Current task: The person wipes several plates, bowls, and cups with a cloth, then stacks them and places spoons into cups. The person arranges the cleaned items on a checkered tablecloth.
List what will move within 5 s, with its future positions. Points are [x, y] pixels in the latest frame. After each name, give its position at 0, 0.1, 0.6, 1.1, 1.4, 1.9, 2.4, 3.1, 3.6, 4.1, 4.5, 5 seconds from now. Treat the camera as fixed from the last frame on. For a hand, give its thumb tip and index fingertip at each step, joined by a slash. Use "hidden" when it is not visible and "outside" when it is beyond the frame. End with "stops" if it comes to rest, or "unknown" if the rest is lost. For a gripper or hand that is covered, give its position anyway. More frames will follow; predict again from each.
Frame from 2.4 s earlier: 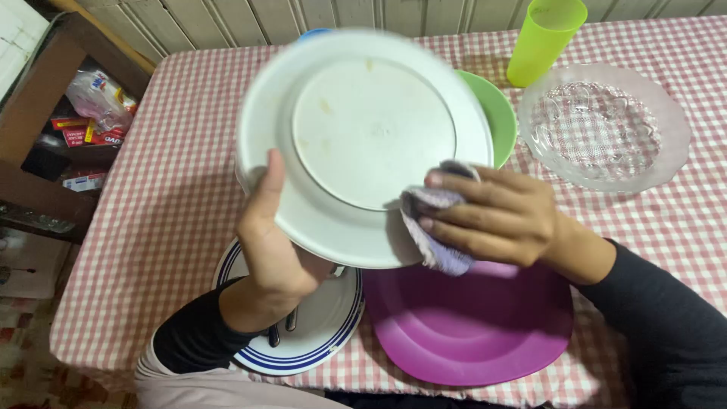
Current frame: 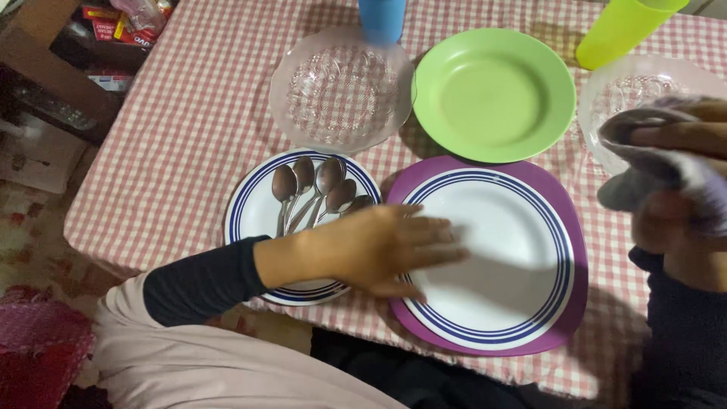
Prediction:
chipped white plate with blue stripes: [302, 226] [302, 226] [302, 226] [302, 226] [302, 226] [302, 226] [309, 225] [413, 216] [515, 212] [563, 211] [544, 142] [542, 159]
bunch of metal spoons: [311, 204] [311, 204] [319, 211] [336, 210] [338, 208] [331, 211] [317, 220] [286, 191] [357, 187] [366, 198] [349, 232] [349, 232]
purple cloth: [665, 159] [611, 200] [411, 198] [381, 194] [391, 191] [421, 204] [420, 200] [558, 208] [651, 161] [715, 128] [685, 173] [580, 179]
left hand: [420, 295]/[456, 250] [390, 227]/[382, 201] [325, 213]/[293, 188] [354, 249]/[345, 207] [344, 222]/[346, 220] [325, 222]/[356, 197] [309, 236]/[335, 216] [261, 226]/[302, 168] [345, 205]/[370, 179] [341, 209]/[353, 197] [353, 96]/[428, 91] [420, 122]/[452, 122]
right hand: [644, 197]/[657, 132] [555, 220]/[575, 162] [392, 222]/[410, 190] [379, 222]/[392, 189] [392, 212]/[399, 182] [394, 197]/[402, 184] [367, 191]/[388, 177] [486, 172]/[481, 171] unknown

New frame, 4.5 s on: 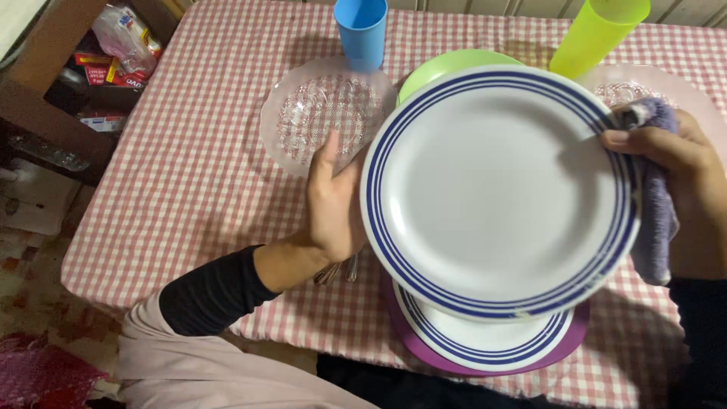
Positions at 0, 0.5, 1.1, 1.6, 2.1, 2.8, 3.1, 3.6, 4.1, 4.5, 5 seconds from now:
chipped white plate with blue stripes: [501, 193] [495, 204] [493, 172] [534, 227] [505, 181] [524, 201] [478, 159] [520, 190] [489, 115] [517, 183] [467, 205]
purple cloth: [653, 187] [551, 205] [548, 108] [515, 141] [438, 237] [452, 225] [501, 153] [457, 211] [586, 79] [567, 188] [600, 199]
left hand: [334, 135]/[405, 125] [400, 155]/[430, 152] [394, 156]/[425, 146] [435, 225]/[459, 201] [405, 178]/[419, 191] [419, 189]/[447, 204] [378, 172]/[384, 147] [419, 179]/[445, 187] [385, 147]/[407, 138] [500, 200]/[521, 171] [453, 244]/[499, 224]
right hand: [609, 136]/[605, 127] [541, 205]/[597, 240] [532, 159]/[548, 104] [509, 200]/[503, 150] [446, 288]/[416, 251] [440, 286]/[423, 234] [507, 204]/[492, 165] [446, 276]/[424, 219] [560, 143]/[573, 90] [544, 250]/[591, 154] [591, 186]/[577, 163]

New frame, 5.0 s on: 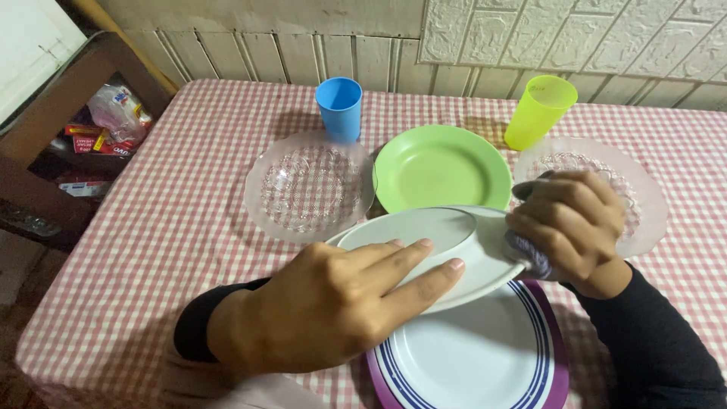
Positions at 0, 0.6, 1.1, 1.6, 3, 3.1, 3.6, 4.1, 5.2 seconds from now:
chipped white plate with blue stripes: [420, 252] [418, 220] [424, 193] [441, 157] [407, 156] [417, 185] [473, 208] [492, 168] [482, 155]
purple cloth: [530, 244] [508, 238] [467, 237] [461, 217] [489, 152] [499, 137] [438, 257] [464, 183] [452, 211]
left hand: [416, 286]/[450, 267] [432, 244]/[445, 239] [438, 219]/[448, 205] [359, 120]/[361, 102] [298, 124]/[334, 85] [332, 146]/[360, 104] [404, 174]/[441, 148] [387, 147]/[411, 113] [360, 152]/[380, 122]
right hand: [521, 235]/[511, 216] [493, 234]/[492, 228] [480, 236]/[453, 209] [456, 212]/[444, 198] [499, 199]/[490, 138] [509, 175]/[495, 118] [423, 309]/[386, 278] [424, 233]/[415, 190] [424, 257]/[397, 216]

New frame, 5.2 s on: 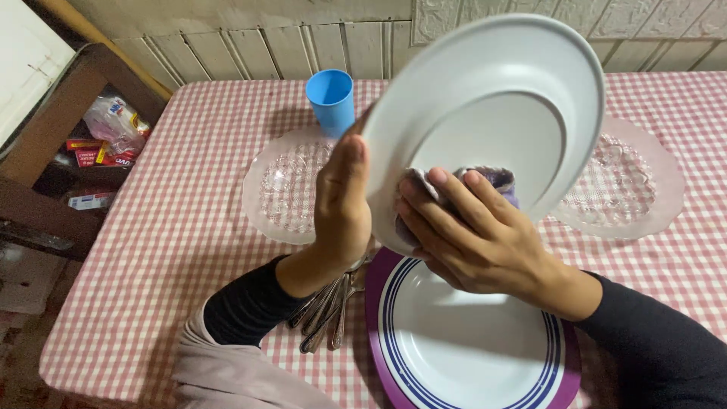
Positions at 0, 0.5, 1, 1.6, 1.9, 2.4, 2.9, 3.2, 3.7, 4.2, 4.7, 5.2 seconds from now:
chipped white plate with blue stripes: [485, 139] [488, 236] [461, 236] [423, 222] [430, 215] [463, 119] [411, 133] [450, 200] [483, 271] [438, 176] [450, 327] [467, 328]
purple cloth: [457, 199] [595, 217] [571, 222] [488, 266] [533, 213] [584, 178] [473, 203] [542, 143] [454, 221] [558, 213] [632, 251] [613, 268]
left hand: [354, 144]/[374, 110] [442, 282]/[464, 240] [422, 288]/[457, 268] [430, 238]/[449, 240] [386, 244]/[407, 227] [364, 113]/[280, 21] [347, 137]/[353, 120] [368, 179]/[376, 150] [410, 162]/[462, 166] [309, 104]/[376, 81] [410, 246]/[423, 240] [416, 269]/[413, 244]
right hand: [429, 248]/[399, 207] [556, 258]/[581, 177] [532, 217]/[525, 209] [465, 324]/[474, 236] [522, 251]/[492, 202] [532, 144]/[542, 155] [474, 231]/[443, 205] [520, 157]/[498, 130] [458, 301]/[412, 208] [551, 252]/[517, 232] [636, 299]/[609, 233] [600, 304]/[574, 250]

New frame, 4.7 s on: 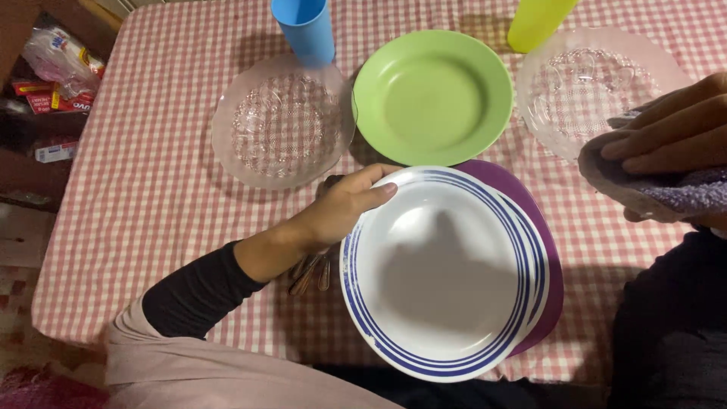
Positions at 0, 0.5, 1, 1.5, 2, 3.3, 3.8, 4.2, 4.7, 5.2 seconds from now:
chipped white plate with blue stripes: [437, 273] [457, 272] [456, 296] stops
purple cloth: [647, 182] [629, 202] [588, 174] [638, 125] outside [539, 103] [485, 213] [544, 164] [562, 262] [600, 186]
green plastic plate: [432, 99] [432, 99] [432, 99] [432, 100] [448, 72] [408, 93] [528, 170] [448, 106] [598, 224] [455, 223]
left hand: [396, 187]/[411, 181] [404, 212]/[401, 185] [399, 173]/[416, 158] [394, 150]/[410, 149] [405, 127]/[406, 113] [270, 59]/[318, 29] [411, 189]/[401, 232] [296, 84]/[350, 69] [460, 299]/[483, 247] [437, 269]/[444, 273]
right hand: [644, 235]/[624, 162] [608, 244]/[584, 182] [538, 211]/[526, 176] [559, 161]/[586, 134] [648, 69]/[639, 70] [518, 131]/[532, 93] [455, 214]/[430, 240] [506, 210]/[548, 158] [499, 246]/[481, 237] [655, 236]/[584, 145]

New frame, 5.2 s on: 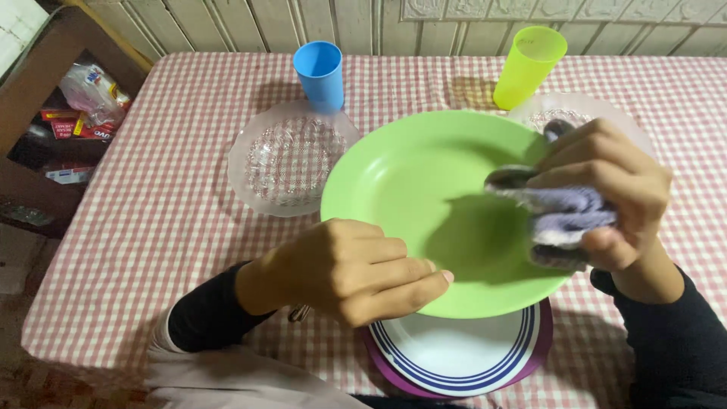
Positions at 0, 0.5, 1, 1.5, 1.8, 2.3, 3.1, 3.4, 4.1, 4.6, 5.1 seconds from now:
purple cloth: [559, 214] [456, 238] [514, 230] [481, 218] [459, 222] [482, 145] [448, 246] [454, 289] [447, 291] [446, 283] [448, 283]
green plastic plate: [449, 212] [426, 166] [423, 190] [473, 132] [454, 145] [458, 187] [431, 214] [437, 245] [424, 250] [423, 250] [427, 246]
left hand: [433, 273]/[439, 276] [421, 229]/[394, 245] [393, 236]/[396, 237] [419, 221]/[431, 165] [378, 126]/[403, 121] [376, 161]/[394, 138] [352, 171]/[377, 166] [371, 222]/[376, 197] [356, 238]/[376, 206] [361, 237]/[375, 200] [363, 256]/[369, 212]
right hand: [599, 250]/[547, 183] [451, 247]/[449, 231] [504, 231]/[491, 213] [477, 220]/[470, 208] [446, 230]/[442, 223] [470, 187]/[469, 127] [468, 312]/[457, 243] [485, 288]/[470, 284] [486, 296]/[464, 279] [479, 284]/[459, 272] [486, 280]/[465, 271]

